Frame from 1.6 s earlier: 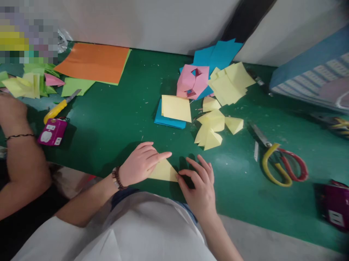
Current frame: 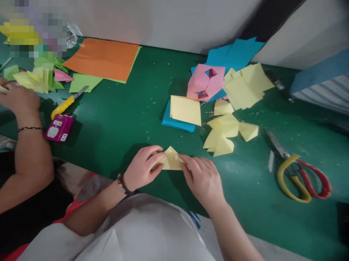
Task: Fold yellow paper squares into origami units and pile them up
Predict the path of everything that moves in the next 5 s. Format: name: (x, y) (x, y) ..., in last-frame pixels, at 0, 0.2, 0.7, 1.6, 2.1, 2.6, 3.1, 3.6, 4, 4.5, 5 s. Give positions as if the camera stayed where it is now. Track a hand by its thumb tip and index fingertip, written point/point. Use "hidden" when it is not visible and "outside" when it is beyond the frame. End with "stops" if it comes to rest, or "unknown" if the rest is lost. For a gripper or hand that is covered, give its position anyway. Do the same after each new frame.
yellow origami paper square: (171, 159) (171, 159) (172, 159) (172, 159) (174, 160) (176, 160) (176, 161) (172, 158) (175, 160) (172, 159) (174, 151)
left hand: (162, 162)/(166, 156) (160, 161)/(172, 156) (162, 161)/(172, 158) (166, 164)/(171, 159) (164, 165)/(172, 158) (165, 164)/(172, 158) (163, 165)/(172, 158) (157, 159)/(172, 158) (162, 157)/(170, 158) (161, 155)/(172, 157) (164, 154)/(167, 157)
right hand: (182, 162)/(180, 157) (183, 161)/(179, 158) (183, 161)/(178, 156) (183, 161)/(178, 156) (172, 194)/(169, 187) (177, 193)/(175, 182) (203, 184)/(205, 179) (170, 166)/(170, 172) (148, 166)/(150, 173) (182, 165)/(189, 159) (183, 162)/(184, 158)

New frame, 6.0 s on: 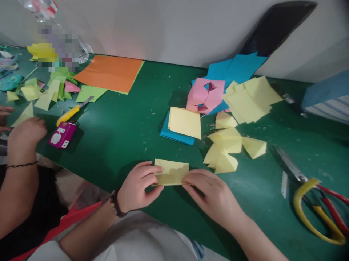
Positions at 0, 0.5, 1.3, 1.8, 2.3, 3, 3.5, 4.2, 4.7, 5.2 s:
left hand: (163, 184)/(159, 186) (163, 172)/(168, 168) (163, 171)/(167, 166) (163, 171)/(167, 167) (164, 173)/(166, 168) (160, 173)/(167, 166) (162, 172)/(167, 167) (154, 168)/(167, 166) (156, 168)/(167, 168) (162, 172)/(169, 169)
right hand: (186, 182)/(183, 183) (184, 166)/(182, 166) (183, 167)/(179, 166) (183, 167)/(180, 166) (189, 170)/(188, 164) (161, 210)/(161, 198) (175, 209)/(177, 198) (169, 177)/(170, 184) (152, 178)/(157, 182) (182, 178)/(185, 181)

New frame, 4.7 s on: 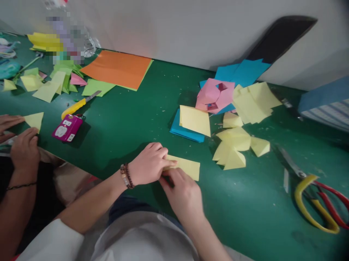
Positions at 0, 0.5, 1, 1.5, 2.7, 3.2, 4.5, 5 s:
yellow origami paper square: (184, 167) (185, 169) (174, 173) (177, 180) (179, 169) (178, 169) (179, 170) (182, 169)
left hand: (167, 163)/(178, 164) (174, 167)/(181, 165) (160, 166)/(164, 174) (165, 173)/(169, 178) (169, 171)/(174, 169) (166, 169)/(173, 169) (170, 173)/(173, 167) (171, 174)/(173, 166)
right hand: (166, 173)/(168, 178) (195, 174)/(198, 177) (197, 187)/(180, 178) (200, 186)/(191, 188) (190, 167)/(187, 165) (190, 167)/(186, 165) (189, 167)/(186, 164) (182, 208)/(179, 188)

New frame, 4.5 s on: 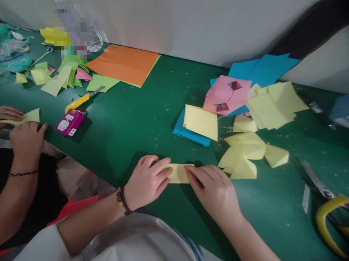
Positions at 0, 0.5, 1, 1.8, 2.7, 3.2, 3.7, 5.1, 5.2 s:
yellow origami paper square: (178, 173) (181, 173) (180, 174) (180, 173) (184, 184) (187, 176) (183, 168) stops
left hand: (168, 177)/(172, 170) (169, 177)/(171, 169) (169, 177)/(171, 170) (160, 176)/(174, 170) (171, 180)/(170, 186) (173, 194)/(181, 181) (173, 183)/(180, 178) (170, 187)/(182, 181) (170, 187)/(182, 182)
right hand: (189, 171)/(186, 168) (177, 215)/(175, 193) (195, 210)/(196, 198) (160, 182)/(158, 184) (198, 202)/(193, 202) (203, 205)/(190, 197) (191, 182)/(188, 182) (191, 180)/(183, 178) (191, 180)/(184, 178)

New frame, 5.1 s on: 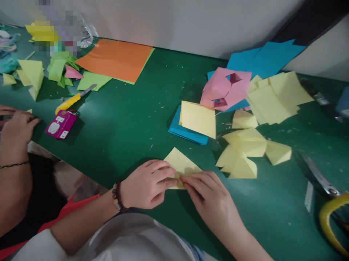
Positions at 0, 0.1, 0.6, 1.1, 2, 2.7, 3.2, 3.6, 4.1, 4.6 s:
yellow origami paper square: (180, 167) (180, 168) (180, 167) (181, 168) (182, 172) (184, 170) (183, 170) (183, 169) (187, 174) (186, 174)
left hand: (166, 189)/(179, 182) (166, 189)/(179, 183) (166, 190)/(178, 183) (168, 194)/(179, 186) (165, 192)/(186, 177) (172, 188)/(182, 179) (173, 189)/(179, 187) (170, 189)/(178, 187) (166, 188)/(178, 191) (166, 192)/(176, 188)
right hand: (188, 182)/(180, 179) (187, 181)/(181, 179) (188, 181)/(181, 179) (188, 184)/(185, 184) (167, 215)/(163, 214) (175, 208)/(172, 207) (203, 213)/(202, 210) (187, 186)/(190, 189) (216, 188)/(207, 178) (201, 201)/(190, 197)

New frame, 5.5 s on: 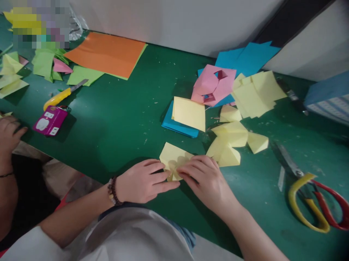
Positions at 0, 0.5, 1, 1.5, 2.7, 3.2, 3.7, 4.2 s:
left hand: (160, 186)/(177, 183) (160, 186)/(173, 184) (161, 186)/(173, 186) (160, 186)/(173, 183) (157, 185)/(173, 183) (157, 186)/(175, 184) (158, 183)/(179, 171) (165, 192)/(172, 187)
right hand: (181, 170)/(179, 171) (181, 169)/(179, 170) (181, 169)/(179, 170) (181, 169)/(179, 169) (180, 209)/(175, 193) (204, 189)/(205, 182) (173, 182)/(173, 188) (209, 175)/(195, 166)

